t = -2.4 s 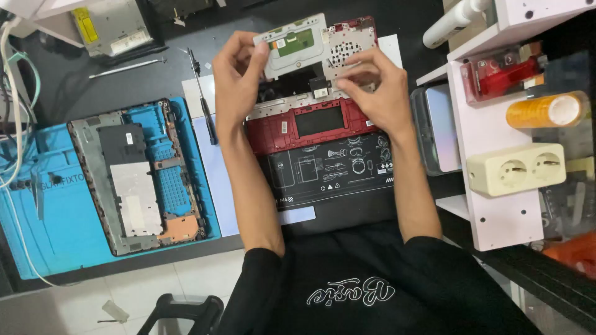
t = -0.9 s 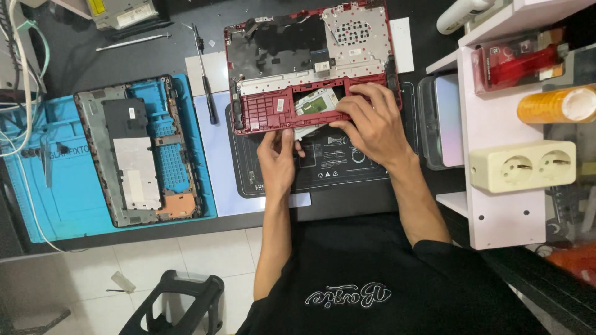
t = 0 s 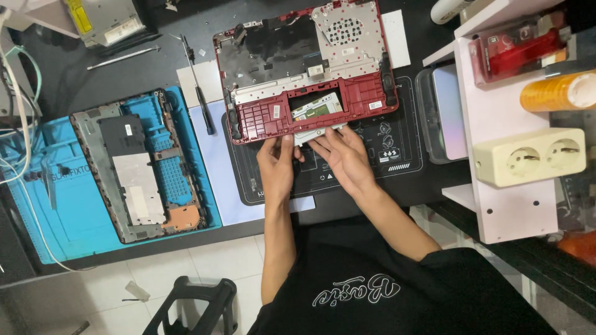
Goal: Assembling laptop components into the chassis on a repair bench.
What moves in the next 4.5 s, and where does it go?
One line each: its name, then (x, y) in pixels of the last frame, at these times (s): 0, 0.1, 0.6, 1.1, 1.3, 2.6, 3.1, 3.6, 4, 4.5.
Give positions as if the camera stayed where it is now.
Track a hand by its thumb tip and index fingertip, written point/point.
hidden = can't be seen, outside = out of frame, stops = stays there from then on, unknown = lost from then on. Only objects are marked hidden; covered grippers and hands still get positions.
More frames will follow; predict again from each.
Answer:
silver touchpad module with green circuit board: (318, 114) (317, 113) (316, 102) stops
right hand: (329, 131)/(321, 120) (329, 128)/(320, 119) (321, 128)/(319, 107) (323, 124)/(320, 108) (324, 117)/(321, 102) (325, 132)/(321, 107) (329, 130)/(325, 111) (329, 124)/(325, 112) stops

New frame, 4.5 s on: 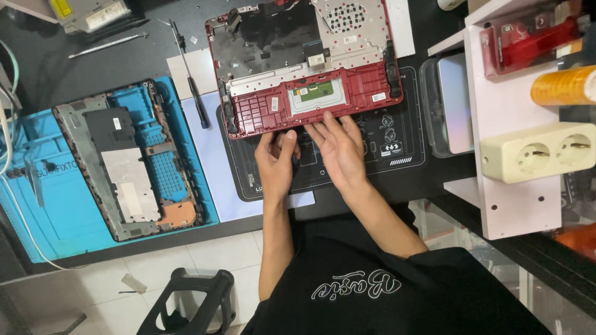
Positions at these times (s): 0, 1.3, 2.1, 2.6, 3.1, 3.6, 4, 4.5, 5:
black-handled screwdriver: (191, 78) (191, 78) (191, 78) (191, 78) (200, 89) (179, 64) (262, 64) (266, 62) (269, 65)
left hand: (292, 132)/(292, 127) (297, 132)/(291, 120) (301, 130)/(299, 112) (295, 126)/(294, 110) (211, 110)/(194, 105) (159, 92)/(158, 93) (226, 53)/(219, 56) (234, 54)/(229, 54) (238, 61)/(235, 58)
right hand: (329, 115)/(322, 103) (327, 123)/(323, 103) (357, 148)/(338, 125) (335, 109)/(332, 92) (342, 67)/(326, 43) (338, 58)/(332, 40) (324, 78)/(321, 52) (326, 69)/(326, 55) (327, 71)/(330, 63)

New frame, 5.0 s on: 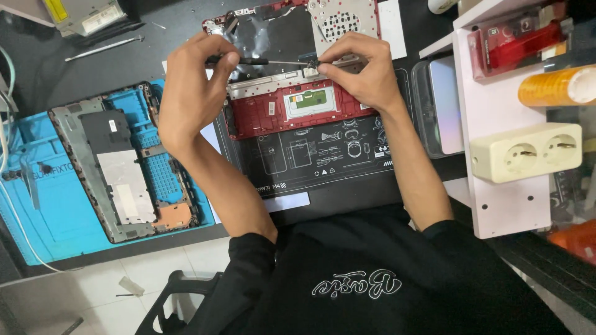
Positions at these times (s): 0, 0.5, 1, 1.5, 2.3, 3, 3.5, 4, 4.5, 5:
black-handled screwdriver: (265, 61) (267, 61) (268, 61) (269, 62) (269, 62) (268, 61) (273, 62) (280, 61) (284, 60) (286, 61)
left hand: (234, 57)/(231, 54) (234, 54)/(233, 54) (235, 49)/(231, 61) (238, 51)/(232, 59) (239, 50)/(236, 61) (234, 49)/(234, 61) (243, 51)/(240, 60) (249, 52)/(245, 62) (255, 57)/(251, 61) (256, 59)/(256, 76)
right hand: (323, 68)/(326, 60) (327, 60)/(327, 57) (325, 61)/(327, 53) (325, 65)/(324, 56) (331, 51)/(325, 55) (328, 62)/(323, 53) (329, 61)/(332, 57) (337, 51)/(337, 49) (343, 47)/(341, 47) (344, 43)/(345, 41)

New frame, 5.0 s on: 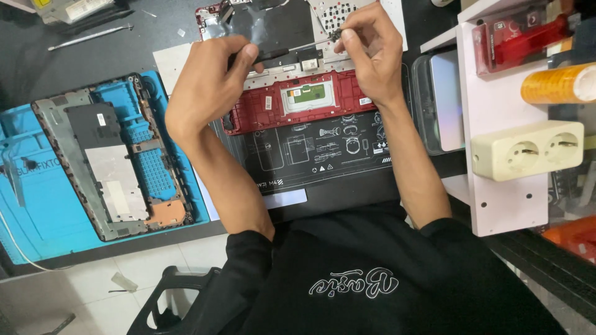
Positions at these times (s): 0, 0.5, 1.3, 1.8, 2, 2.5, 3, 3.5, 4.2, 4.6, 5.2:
black-handled screwdriver: (286, 50) (287, 49) (286, 54) (287, 53) (286, 53) (286, 52) (283, 51) (284, 52) (281, 59) (250, 53) (255, 51)
left hand: (254, 47)/(254, 66) (259, 56)/(254, 56) (258, 56)/(253, 50) (260, 55)/(253, 52) (260, 54)/(253, 51) (259, 54)/(252, 52) (254, 54)/(248, 50) (257, 55)/(250, 51) (254, 56)/(247, 54) (211, 51)/(208, 54) (219, 49)/(215, 50)
right hand: (346, 32)/(347, 30) (349, 31)/(347, 30) (344, 39)/(343, 36) (340, 48)/(339, 44) (339, 49)/(340, 46) (339, 51)/(339, 46) (334, 55)/(334, 43) (332, 50)/(335, 45) stops

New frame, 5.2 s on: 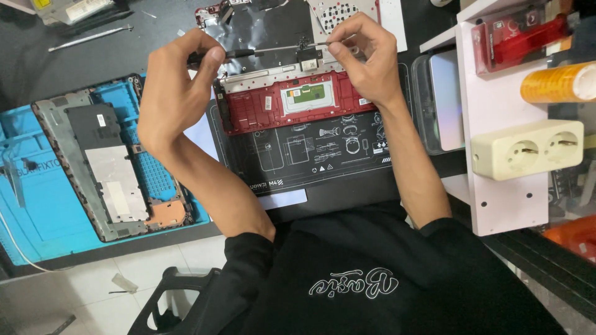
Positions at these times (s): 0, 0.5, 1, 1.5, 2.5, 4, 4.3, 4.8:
black-handled screwdriver: (254, 51) (258, 52) (252, 78) (259, 73) hidden hidden hidden hidden
left hand: (218, 50)/(214, 51) (223, 53)/(218, 48) (237, 67)/(225, 66) (240, 61)/(228, 66) (261, 83)/(268, 62) (264, 89)/(276, 65) (259, 85)/(263, 59) (276, 82)/(276, 75)
right hand: (331, 46)/(334, 41) (330, 48)/(331, 44) (320, 60)/(319, 46) stops

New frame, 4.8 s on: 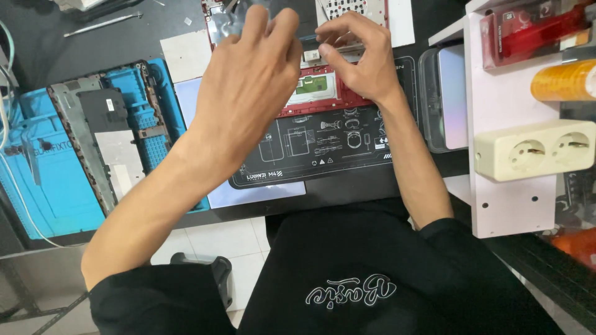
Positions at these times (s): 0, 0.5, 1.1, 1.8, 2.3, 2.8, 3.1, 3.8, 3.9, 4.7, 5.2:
black-handled screwdriver: hidden (270, 33) (259, 42) (263, 41) (263, 43) stops
left hand: (272, 70)/(271, 63) (252, 23)/(243, 9) (232, 16)/(224, 38) (239, 18)/(229, 39) (240, 17)/(230, 42) (241, 32)/(226, 41) (244, 46)/(229, 42) (246, 42)/(230, 41) (245, 39)/(231, 39) stops
right hand: (325, 48)/(322, 32) (325, 49)/(319, 36) (322, 47)/(322, 38) (321, 54)/(322, 46) (322, 56)/(321, 45) (324, 51)/(321, 43) (323, 51)/(319, 43) (322, 49)/(325, 44) (322, 49)/(324, 43) (320, 54)/(317, 42) (319, 52)/(319, 42)

